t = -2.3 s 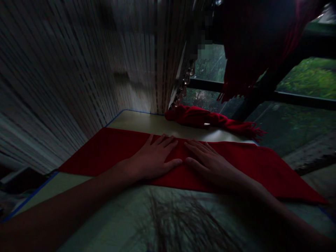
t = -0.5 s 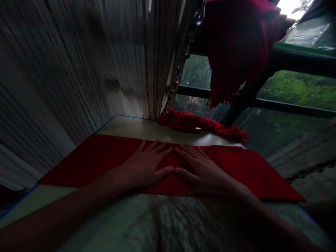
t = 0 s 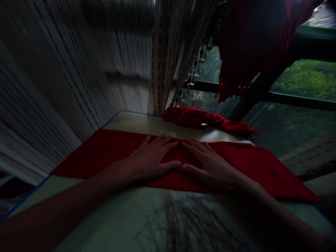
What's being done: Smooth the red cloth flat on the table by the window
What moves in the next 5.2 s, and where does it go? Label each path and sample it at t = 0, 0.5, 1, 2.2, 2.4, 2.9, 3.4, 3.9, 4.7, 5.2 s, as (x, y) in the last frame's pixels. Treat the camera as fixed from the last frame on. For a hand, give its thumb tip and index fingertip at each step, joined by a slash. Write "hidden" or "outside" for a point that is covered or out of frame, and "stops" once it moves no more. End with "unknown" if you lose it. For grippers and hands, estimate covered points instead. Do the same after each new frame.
left hand: (182, 164)/(180, 142) (179, 157)/(178, 140) (178, 158)/(175, 140) (181, 170)/(179, 144) (183, 171)/(180, 145) (184, 171)/(180, 146) (184, 172)/(180, 149) stops
right hand: (181, 167)/(180, 143) (182, 161)/(182, 140) (182, 160)/(181, 140) (180, 175)/(181, 144) (178, 175)/(180, 144) (180, 175)/(179, 145) (179, 173)/(175, 144) unknown

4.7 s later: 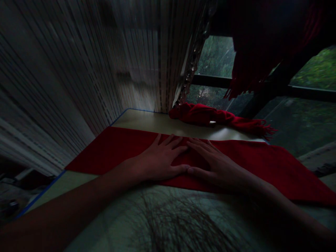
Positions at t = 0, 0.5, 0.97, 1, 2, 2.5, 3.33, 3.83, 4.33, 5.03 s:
left hand: (193, 170)/(189, 148) (192, 170)/(188, 147) (192, 170)/(188, 147) (192, 170)/(188, 147) (191, 170)/(189, 147) (178, 147)/(171, 132) (177, 152)/(169, 137) (171, 146)/(163, 131) (178, 149)/(174, 132) (182, 154)/(177, 135)
right hand: (186, 171)/(185, 142) (185, 171)/(185, 142) (186, 171)/(185, 142) (186, 171)/(185, 142) (186, 172)/(186, 142) (194, 157)/(195, 139) (198, 157)/(197, 141) (196, 158)/(195, 140) (198, 156)/(197, 140) (197, 156)/(198, 141)

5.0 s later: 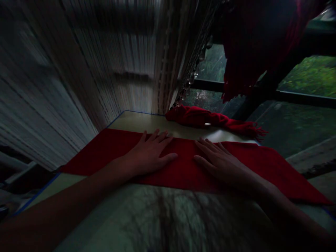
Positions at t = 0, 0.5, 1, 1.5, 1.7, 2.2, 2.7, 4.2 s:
left hand: (178, 156)/(173, 137) (177, 158)/(174, 140) (176, 152)/(173, 138) (196, 159)/(195, 142) (197, 171)/(194, 149) (199, 183)/(199, 156) (202, 189)/(200, 157) (202, 196)/(198, 154)

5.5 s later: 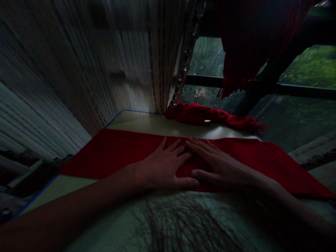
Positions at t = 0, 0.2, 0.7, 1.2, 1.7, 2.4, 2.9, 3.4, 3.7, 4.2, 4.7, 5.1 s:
left hand: (202, 189)/(198, 153) (203, 190)/(198, 153) (202, 191)/(198, 153) (203, 191)/(197, 153) (203, 192)/(198, 154) (201, 190)/(197, 153) (186, 155)/(184, 136) (159, 148)/(156, 131) (161, 147)/(158, 129) (175, 147)/(170, 130) (181, 155)/(177, 134) unknown
right hand: (190, 174)/(184, 142) (190, 175)/(184, 143) (191, 174)/(185, 143) (192, 174)/(185, 143) (191, 175)/(184, 144) (190, 174)/(184, 144) (202, 152)/(202, 135) (200, 150)/(202, 136) (202, 150)/(203, 136) (201, 152)/(202, 137) (202, 156)/(199, 139) (202, 156)/(199, 139)

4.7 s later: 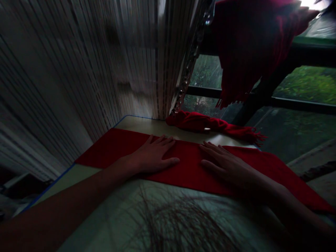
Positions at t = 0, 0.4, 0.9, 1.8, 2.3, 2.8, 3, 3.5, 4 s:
right hand: (201, 163)/(199, 146) (201, 163)/(199, 146) (201, 162)/(199, 146) (199, 162)/(197, 146) (199, 162)/(196, 146) (199, 163)/(196, 146) (199, 163)/(195, 146) (195, 165)/(193, 148) (192, 167)/(190, 147)

